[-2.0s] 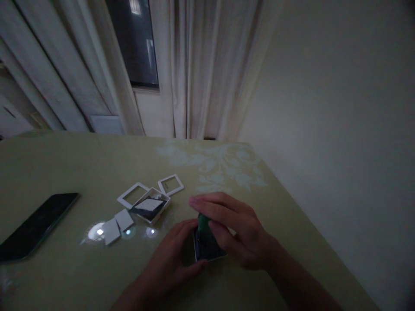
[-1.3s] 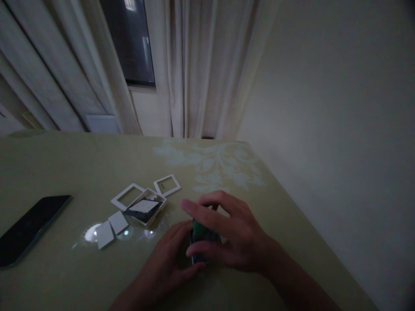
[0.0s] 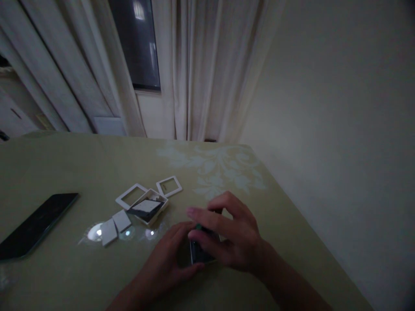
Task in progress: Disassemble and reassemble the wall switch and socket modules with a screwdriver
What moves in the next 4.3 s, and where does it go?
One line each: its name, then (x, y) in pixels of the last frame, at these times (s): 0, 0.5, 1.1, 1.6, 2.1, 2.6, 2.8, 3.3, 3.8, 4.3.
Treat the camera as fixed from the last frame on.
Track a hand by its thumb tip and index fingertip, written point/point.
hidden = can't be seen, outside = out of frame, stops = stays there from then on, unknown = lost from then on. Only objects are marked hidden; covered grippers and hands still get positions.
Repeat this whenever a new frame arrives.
green-handled screwdriver: (200, 228) (198, 227) (199, 227) (195, 228) (195, 234) (196, 234) (195, 233) (200, 221) (197, 233) (214, 212)
right hand: (199, 236)/(187, 209) (198, 233)/(185, 207) (195, 235)/(184, 214) (199, 233)/(182, 217) (196, 241)/(184, 226) (196, 238)/(182, 217) (199, 237)/(177, 217) (205, 225)/(188, 208) (200, 238)/(180, 220) (216, 214)/(211, 192)

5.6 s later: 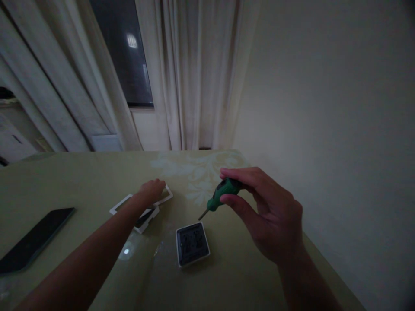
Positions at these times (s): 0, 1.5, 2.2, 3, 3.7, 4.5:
green-handled screwdriver: (219, 195) (218, 189) (215, 189) (209, 192) stops
white switch box with black module: (193, 244) (195, 232) stops
right hand: (222, 196)/(222, 173) (219, 192)/(221, 170) (215, 194)/(215, 172) (208, 197)/(207, 175) stops

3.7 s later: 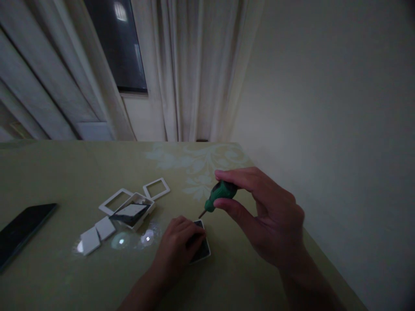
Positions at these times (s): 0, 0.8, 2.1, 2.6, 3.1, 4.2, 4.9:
green-handled screwdriver: (217, 196) (218, 196) (212, 198) (202, 201) (201, 200) (198, 204) (200, 212)
white switch box with black module: (197, 243) (199, 243) (196, 241) (192, 233) (190, 233) (189, 234) (187, 237)
left hand: (202, 232)/(203, 236) (202, 236)/(206, 239) (208, 254)/(204, 219) (200, 246)/(198, 217) stops
right hand: (216, 203)/(215, 176) (216, 202)/(217, 176) (209, 201)/(208, 180) (197, 201)/(195, 184) (196, 199)/(194, 184) (197, 202)/(185, 185) (191, 212)/(182, 193)

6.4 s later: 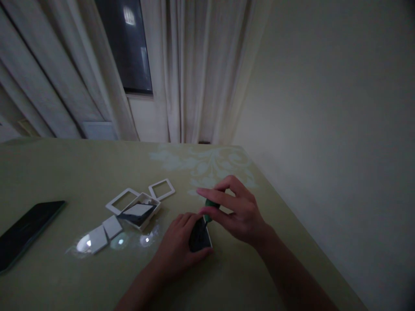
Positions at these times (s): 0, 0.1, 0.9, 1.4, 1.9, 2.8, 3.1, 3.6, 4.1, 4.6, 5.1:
right hand: (205, 207)/(198, 189) (206, 207)/(194, 188) (211, 201)/(203, 187) (201, 212)/(195, 198) (209, 209)/(195, 193) (207, 214)/(198, 189) (204, 214)/(196, 198) (210, 208)/(204, 187) (214, 211)/(198, 188) (206, 214)/(197, 187) (203, 207)/(206, 193)

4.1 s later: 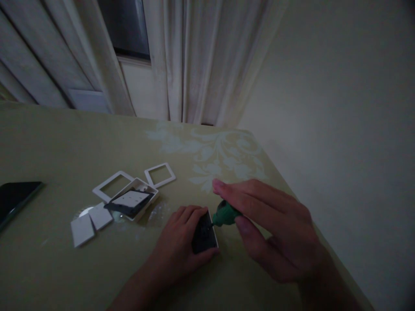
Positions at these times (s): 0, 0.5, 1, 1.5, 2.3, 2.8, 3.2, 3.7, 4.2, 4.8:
green-handled screwdriver: (224, 214) (223, 212) (233, 209) (242, 208) (253, 204) (246, 215) (207, 223) (219, 236) (234, 237) (232, 234)
white switch box with black module: (204, 234) (204, 234) (204, 235) (203, 236) (194, 223) (194, 220) (192, 223) (197, 229) (214, 231) (193, 249)
left hand: (214, 245)/(212, 215) (214, 245)/(212, 217) (213, 246)/(211, 215) (213, 254)/(212, 220) (181, 203)/(201, 201) (184, 207)/(194, 199) unknown
right hand: (234, 222)/(215, 189) (223, 225)/(212, 186) (217, 211)/(220, 192) (224, 201)/(231, 188) (244, 187)/(244, 174) (248, 184)/(229, 180) (183, 254)/(204, 192) (198, 256)/(208, 202) (202, 250)/(221, 201) (217, 259)/(212, 217)

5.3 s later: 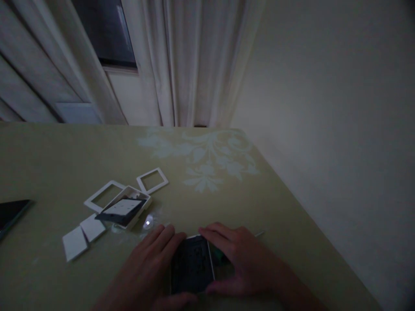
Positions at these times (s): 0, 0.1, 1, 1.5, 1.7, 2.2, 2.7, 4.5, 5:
green-handled screwdriver: (220, 256) (219, 258) (220, 270) (216, 268) (215, 269) (217, 280) (215, 284) (214, 270) (216, 263)
white switch box with black module: (192, 265) (192, 267) (189, 274) (188, 273) (189, 273) (190, 274) (187, 277) (181, 270) (181, 268)
left hand: (187, 293)/(189, 240) (187, 294)/(189, 242) (175, 295)/(182, 246) (182, 298)/(182, 244) (186, 308)/(186, 241) (189, 295)/(190, 245) (186, 289)/(190, 244) unknown
right hand: (206, 294)/(196, 233) (207, 295)/(196, 234) (202, 304)/(197, 241) (199, 303)/(198, 241) (200, 309)/(196, 238) (200, 305)/(196, 240) (196, 310)/(195, 240) outside/(192, 230) (189, 294)/(194, 228)

